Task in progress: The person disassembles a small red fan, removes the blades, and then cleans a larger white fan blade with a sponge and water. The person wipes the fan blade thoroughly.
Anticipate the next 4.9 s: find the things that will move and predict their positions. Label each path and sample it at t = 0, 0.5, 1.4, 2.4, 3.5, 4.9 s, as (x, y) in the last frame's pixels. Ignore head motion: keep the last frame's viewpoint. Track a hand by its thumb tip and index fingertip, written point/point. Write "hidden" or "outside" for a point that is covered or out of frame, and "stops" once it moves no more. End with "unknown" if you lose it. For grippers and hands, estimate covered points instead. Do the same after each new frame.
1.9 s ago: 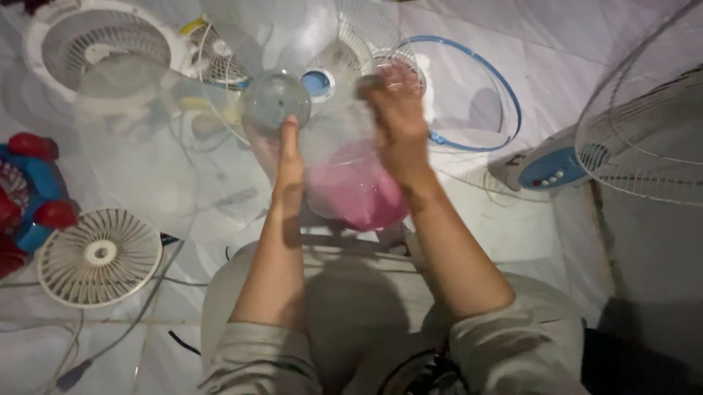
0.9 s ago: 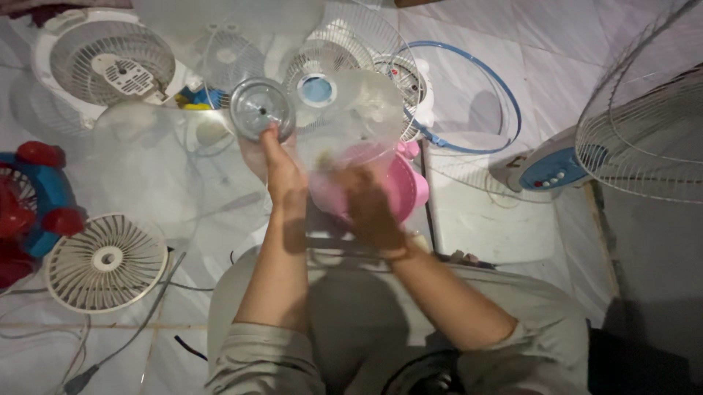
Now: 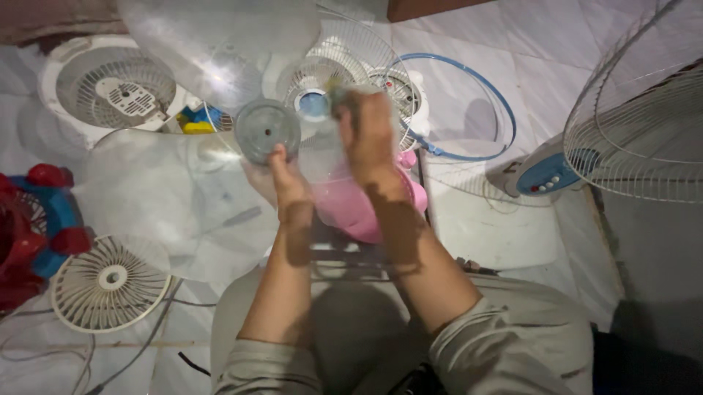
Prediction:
translucent three-blade fan propeller: (267, 132) (257, 130) (151, 153) (250, 124) (238, 117) (190, 127)
yellow-green sponge: (339, 99) (396, 97) (356, 138) (375, 139) (337, 194) (305, 208)
left hand: (280, 148)/(257, 138) (270, 146)/(257, 140) (186, 167)/(178, 153) (255, 140)/(233, 123) (243, 135)/(225, 133) (202, 150)/(211, 128)
right hand: (345, 116)/(350, 97) (398, 105)/(404, 98) (354, 143)/(358, 136) (377, 139)/(378, 121) (374, 170)/(341, 165) (339, 188)/(312, 186)

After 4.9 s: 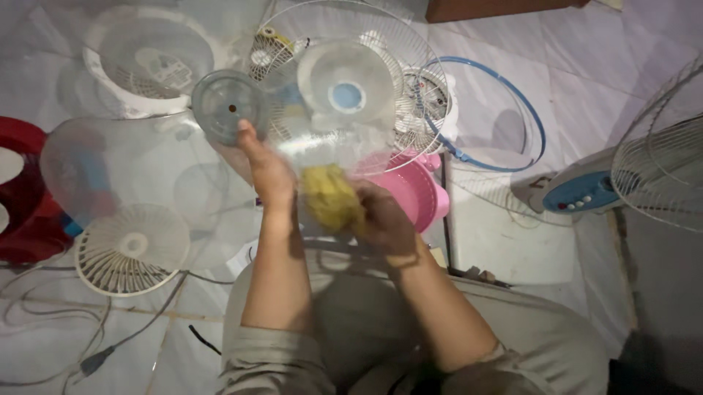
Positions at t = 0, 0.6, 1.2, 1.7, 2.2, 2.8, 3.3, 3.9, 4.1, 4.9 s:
translucent three-blade fan propeller: (232, 109) (295, 111) (279, 110) (232, 113) (230, 119) (241, 114) (252, 115) (249, 123) (256, 124) (328, 139)
yellow-green sponge: (332, 199) (389, 121) (417, 144) (382, 202) (385, 211) hidden hidden hidden hidden (449, 72)
left hand: (241, 131)/(250, 112) (290, 130)/(278, 107) (263, 127)/(247, 121) (232, 132)/(213, 104) (229, 138)/(219, 118) (237, 133)/(209, 118) (252, 133)/(215, 105) (247, 144)/(222, 100) (253, 146)/(229, 98) (319, 154)/(317, 104)
right hand: (367, 183)/(341, 178) (412, 115)/(411, 111) (417, 160)/(421, 163) (379, 208)/(385, 186) (387, 202)/(384, 207) (401, 194)/(405, 199) (408, 173)/(411, 183) (397, 190)/(398, 189) (396, 183)/(399, 184) (448, 97)/(457, 70)

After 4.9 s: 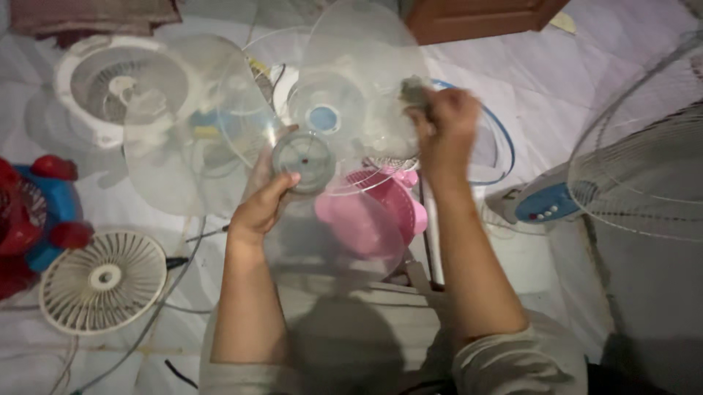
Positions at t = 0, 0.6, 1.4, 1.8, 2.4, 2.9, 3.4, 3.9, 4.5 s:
translucent three-blade fan propeller: (303, 161) (297, 161) (320, 172) (322, 172) (320, 166) (290, 153) (287, 152) (321, 157) (270, 149)
yellow-green sponge: (414, 93) (358, 138) (391, 46) (363, 49) (365, 36) (360, 129) (377, 146) (373, 154) (464, 131)
left hand: (295, 176)/(291, 128) (290, 176)/(288, 133) (309, 187)/(313, 142) (313, 187)/(316, 142) (310, 181)/(307, 129) (286, 169)/(273, 115) (281, 169)/(274, 115) (314, 173)/(309, 118) (265, 167)/(252, 115)
right hand: (415, 116)/(421, 91) (370, 162)/(363, 147) (386, 71)/(386, 56) (372, 64)/(369, 55) (370, 54)/(371, 44) (352, 138)/(356, 134) (381, 141)/(380, 127) (392, 159)/(375, 144) (481, 139)/(461, 128)

